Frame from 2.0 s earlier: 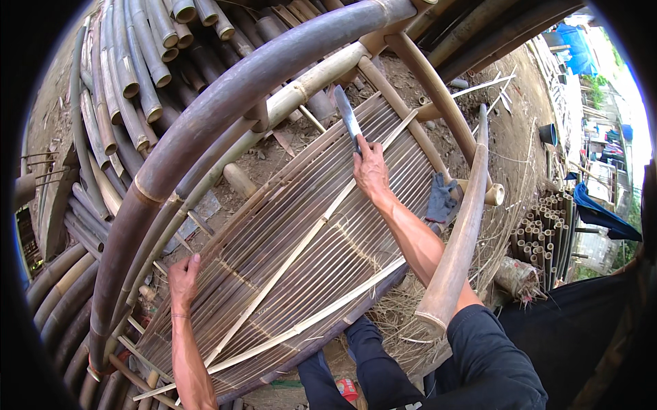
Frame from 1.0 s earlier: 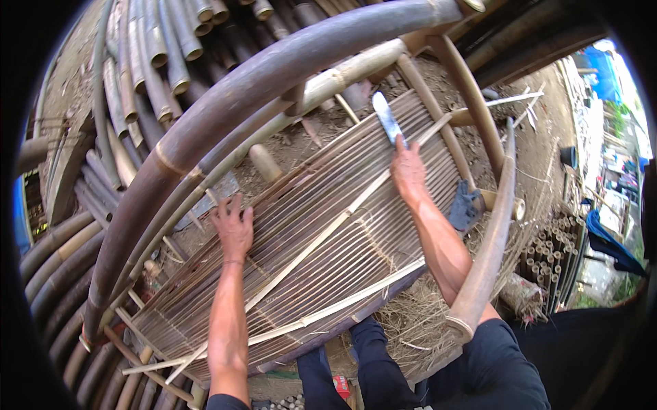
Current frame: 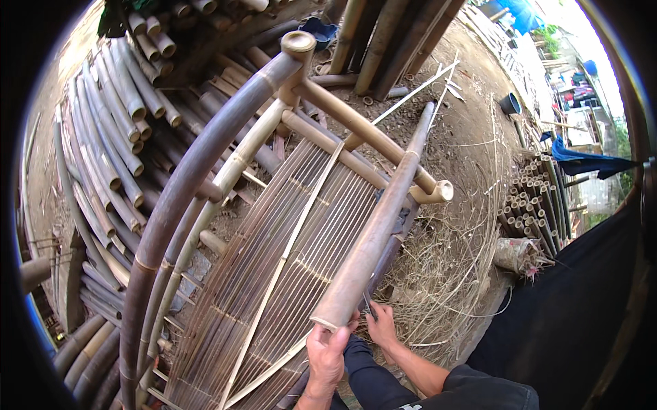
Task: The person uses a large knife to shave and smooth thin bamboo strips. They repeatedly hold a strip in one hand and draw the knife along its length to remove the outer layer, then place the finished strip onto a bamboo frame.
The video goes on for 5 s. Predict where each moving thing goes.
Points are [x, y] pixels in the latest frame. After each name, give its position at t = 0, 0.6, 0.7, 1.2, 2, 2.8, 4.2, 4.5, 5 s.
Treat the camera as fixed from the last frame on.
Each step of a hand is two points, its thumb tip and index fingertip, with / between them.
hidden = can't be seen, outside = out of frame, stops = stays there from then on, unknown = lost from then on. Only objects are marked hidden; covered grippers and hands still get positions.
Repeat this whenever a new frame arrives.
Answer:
large knife with wooden handle: [370, 307] [392, 329] [394, 331] [417, 356] outside outside outside outside [485, 386]
long thin bamboo strip: [284, 256] [284, 256] [284, 256] [281, 258] [383, 374] hidden outside outside outside
long grey tapered bamboo pole: [395, 195] [401, 158] [404, 151] [429, 123] stops
left hand: [334, 326]/[340, 308] [360, 226]/[347, 226] [357, 224]/[337, 222] [250, 341]/[244, 340] outside unknown
right hand: [368, 315]/[372, 301] [392, 341]/[395, 330] [394, 344]/[397, 332] [421, 366]/[419, 365] outside outside outside outside [482, 391]/[477, 395]

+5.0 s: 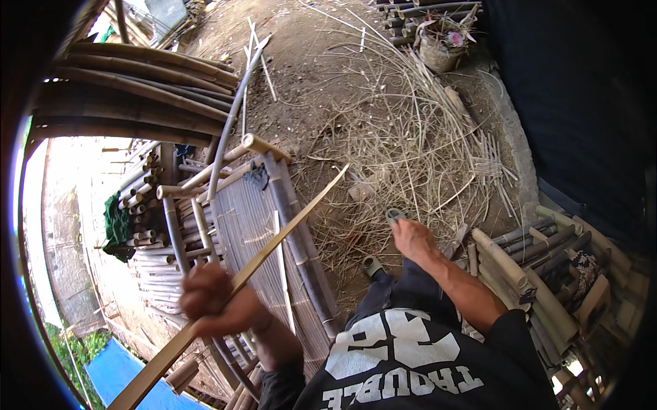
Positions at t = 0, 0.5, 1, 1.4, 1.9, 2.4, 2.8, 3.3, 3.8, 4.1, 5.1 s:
large knife with wooden handle: [394, 216] [424, 212] [355, 195] [351, 195] [352, 181] [384, 180] [383, 186] [373, 186] [379, 188] [383, 164] [329, 126]
long thin bamboo strip: [259, 259] [314, 197] [345, 165] [351, 168] [352, 169] [350, 164] [351, 181] [352, 193] [349, 195] [332, 197] [313, 177]
right hand: [393, 226]/[400, 233] [430, 226]/[436, 232] [377, 203]/[385, 204] [374, 197]/[379, 197] [366, 193]/[370, 192] [389, 186]/[394, 189] [390, 194]/[393, 187] [379, 192]/[382, 190] [387, 195]/[390, 194] [382, 179]/[380, 174] [355, 143]/[366, 135]

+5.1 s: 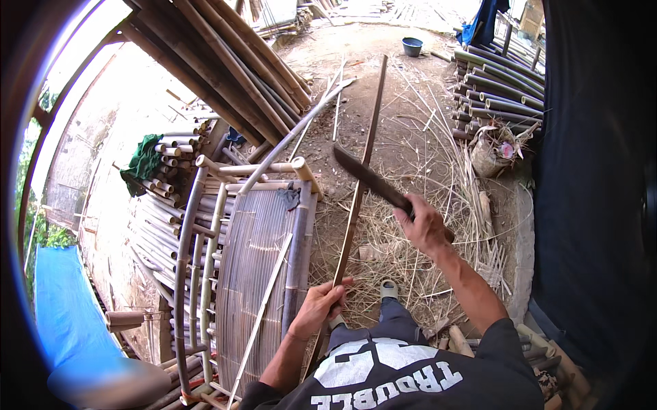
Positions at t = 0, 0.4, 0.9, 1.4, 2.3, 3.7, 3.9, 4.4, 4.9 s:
large knife with wooden handle: [382, 188] [324, 238] [328, 218] [360, 181] [299, 268] [414, 142] [420, 136] [391, 150] [305, 270]
long thin bamboo strip: [352, 220] [316, 251] [319, 245] [340, 228] [303, 240] [346, 251] [350, 252] [318, 259] [310, 264]
left hand: [342, 288]/[351, 282] [308, 304]/[315, 299] [298, 335]/[303, 328] [296, 359]/[300, 356] [293, 291]/[304, 281] [280, 376]/[292, 369] [275, 384]/[287, 377] [281, 353]/[297, 345] [291, 321]/[304, 308]
right hand: [396, 210]/[405, 207] [332, 264]/[352, 264] [335, 247]/[357, 247] [371, 201]/[393, 202] [319, 285]/[341, 269] [424, 171]/[433, 181] [436, 163]/[446, 173] [409, 184]/[418, 185] [318, 289]/[342, 278]

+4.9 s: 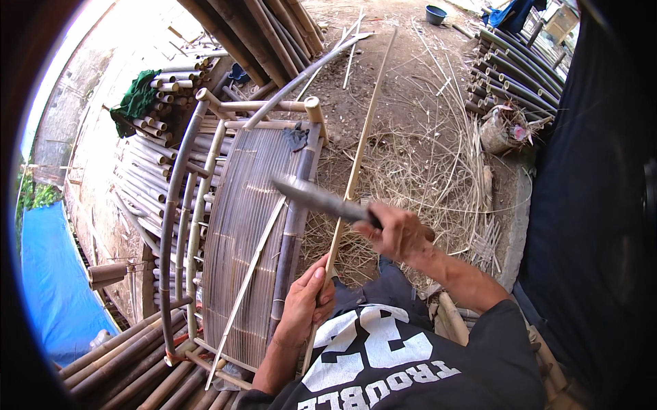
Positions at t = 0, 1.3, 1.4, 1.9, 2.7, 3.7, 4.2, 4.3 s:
large knife with wooden handle: [339, 207] [345, 208] [330, 235] [362, 163] [474, 107] [376, 156] [308, 242] [307, 264]
long thin bamboo strip: [347, 200] [356, 196] [347, 199] [358, 213] [389, 227] [331, 216] [305, 212] [303, 212]
left hand: [321, 269]/[333, 253] [327, 272]/[337, 269] [328, 267]/[339, 263] [334, 289]/[343, 280] [285, 378]/[295, 381] [333, 279]/[322, 255] [310, 266]/[315, 261] [310, 271]/[314, 265]
right hand: [357, 230]/[377, 220] [364, 228]/[383, 222] [360, 237]/[378, 227] [382, 192]/[399, 192] [487, 108]/[489, 126] [355, 174]/[356, 182] [328, 252]/[348, 235] [326, 264]/[348, 247]

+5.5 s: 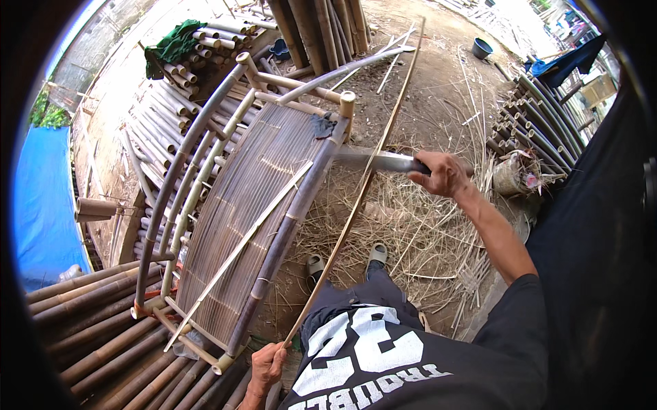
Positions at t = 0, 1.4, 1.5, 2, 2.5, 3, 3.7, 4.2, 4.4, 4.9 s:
large knife with wooden handle: [390, 162] [354, 187] [398, 142] [441, 111] [476, 110] [352, 210] [418, 148] [374, 177] [336, 219] [420, 136]
long thin bamboo strip: [361, 198] [353, 202] [365, 200] [378, 196] [376, 186] [369, 191] [373, 191] [347, 177] [352, 180] [389, 178]
left hand: [283, 349]/[287, 345] [321, 291]/[327, 274] [317, 308]/[323, 292] [282, 347]/[291, 336] [288, 332]/[298, 315] [336, 246]/[355, 235] [278, 332]/[301, 324] [318, 260]/[332, 260] [331, 233]/[344, 243] [315, 309]/[321, 320]
right hand: [414, 163]/[426, 162] [378, 211]/[391, 206] [405, 171]/[415, 180] [451, 140]/[459, 150] [481, 132]/[484, 149] [369, 233]/[389, 222] [434, 162]/[446, 168] [395, 204]/[408, 205] [354, 237]/[377, 228] [430, 159]/[443, 170]

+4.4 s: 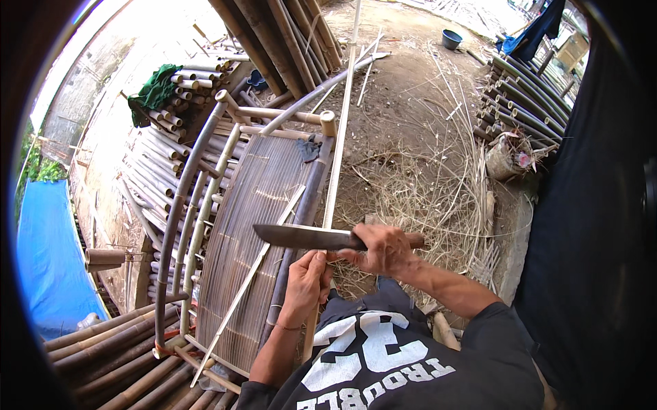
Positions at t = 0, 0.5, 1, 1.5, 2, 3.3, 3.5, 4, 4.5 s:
large knife with wooden handle: [323, 239] [393, 144] [404, 132] [464, 118] [347, 195] [362, 176] [340, 222] [390, 156] [458, 119]
long thin bamboo strip: [332, 200] [369, 191] [372, 191] [411, 205] [356, 190] [354, 202] [355, 205] [373, 210] [382, 220]
left hand: [321, 253]/[335, 260] [318, 325]/[326, 335] [301, 358]/[307, 366] [302, 366]/[305, 361] [347, 244]/[355, 235] [325, 288]/[335, 284] [339, 260]/[349, 253] [330, 314]/[339, 303] [299, 366]/[309, 360]
right hand: [342, 253]/[365, 241] [406, 165]/[423, 171] [411, 163]/[421, 165] [440, 122]/[438, 134] [367, 214]/[384, 209] [391, 198]/[402, 199] [359, 238]/[379, 227] [408, 179]/[422, 180] [469, 126]/[471, 143]

